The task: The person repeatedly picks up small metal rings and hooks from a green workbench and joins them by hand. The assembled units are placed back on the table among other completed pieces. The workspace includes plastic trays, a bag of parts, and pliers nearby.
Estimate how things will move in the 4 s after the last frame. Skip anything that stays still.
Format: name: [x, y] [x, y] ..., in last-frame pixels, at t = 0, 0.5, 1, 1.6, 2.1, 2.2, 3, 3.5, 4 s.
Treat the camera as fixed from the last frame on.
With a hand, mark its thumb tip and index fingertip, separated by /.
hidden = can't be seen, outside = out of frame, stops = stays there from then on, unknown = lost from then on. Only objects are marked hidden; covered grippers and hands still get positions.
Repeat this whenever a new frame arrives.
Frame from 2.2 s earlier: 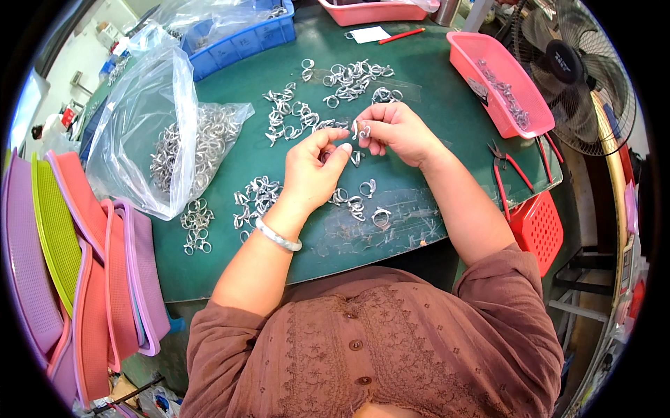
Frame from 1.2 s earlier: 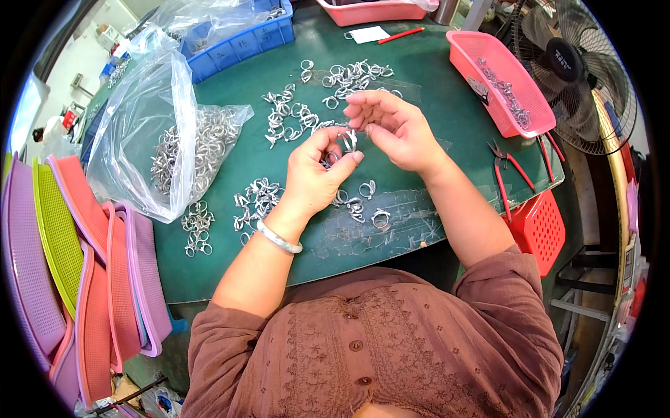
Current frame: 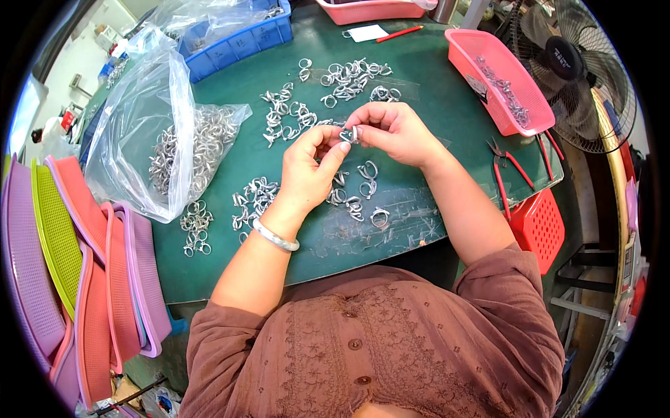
silver ring with ornament: [350, 135] [344, 130] [337, 135] [335, 136] [374, 96] [432, 61] hidden hidden hidden
silver metal ring: hidden hidden hidden hidden hidden hidden [393, 101] [364, 138] [359, 145]
left hand: [346, 148]/[344, 134] [337, 139]/[336, 127] [328, 133]/[333, 126] [333, 139]/[335, 122] [331, 137]/[328, 118] [333, 140]/[332, 125] [366, 164]/[366, 150] [351, 145]/[355, 131] [352, 146]/[351, 138]
right hand: [357, 132]/[349, 129] [352, 136]/[349, 130] [348, 144]/[341, 138] [344, 148]/[342, 140] [384, 108]/[384, 100] [441, 74]/[441, 68] [393, 111]/[400, 107] [375, 143]/[375, 147] [372, 155]/[372, 146]

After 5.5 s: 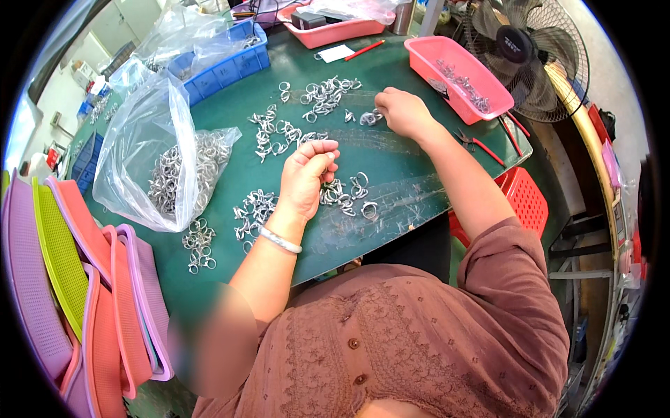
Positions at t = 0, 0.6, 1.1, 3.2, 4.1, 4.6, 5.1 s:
silver metal ring: [376, 113] [346, 119] [347, 142] hidden hidden hidden hidden
silver metal ring: hidden hidden [353, 114] [361, 119] [349, 145] [337, 140] [335, 138]
left hand: [331, 155]/[335, 145] [330, 146]/[336, 142] [327, 146]/[336, 151] [330, 154]/[332, 145] [345, 161]/[343, 152] [329, 147]/[329, 150] [327, 147]/[329, 151]
right hand: [384, 102]/[381, 98] [354, 117]/[350, 120] [350, 137]/[343, 138] [368, 112]/[364, 103] [347, 145]/[333, 138] [348, 132]/[338, 139] [349, 134]/[342, 143]

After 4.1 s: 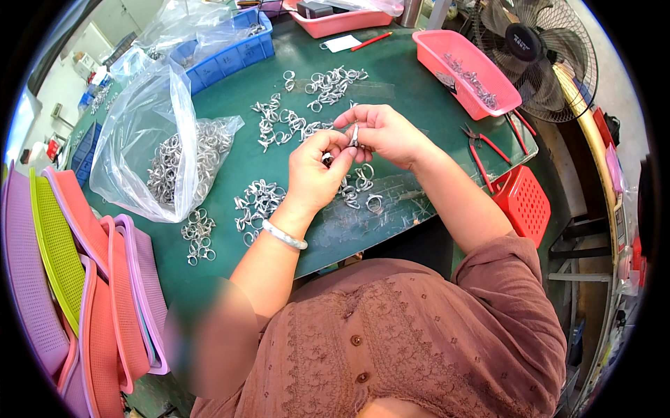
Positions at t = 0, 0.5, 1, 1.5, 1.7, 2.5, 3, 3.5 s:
silver metal ring: [354, 136] [342, 130] [340, 129] [345, 132] [350, 134] [357, 137] [359, 140] [353, 140]
left hand: [349, 152]/[348, 143] [334, 137]/[334, 141] [332, 138]/[333, 141] [340, 141]/[339, 143] [348, 147]/[347, 147] [356, 152]/[354, 148] [359, 156]/[357, 146] [358, 154]/[352, 141]
right hand: [352, 136]/[338, 129] [354, 123]/[344, 130] [355, 125]/[347, 134] [356, 126]/[345, 133] [358, 128]/[345, 129] [360, 133]/[347, 111] [355, 134]/[342, 117] [361, 137]/[354, 106]

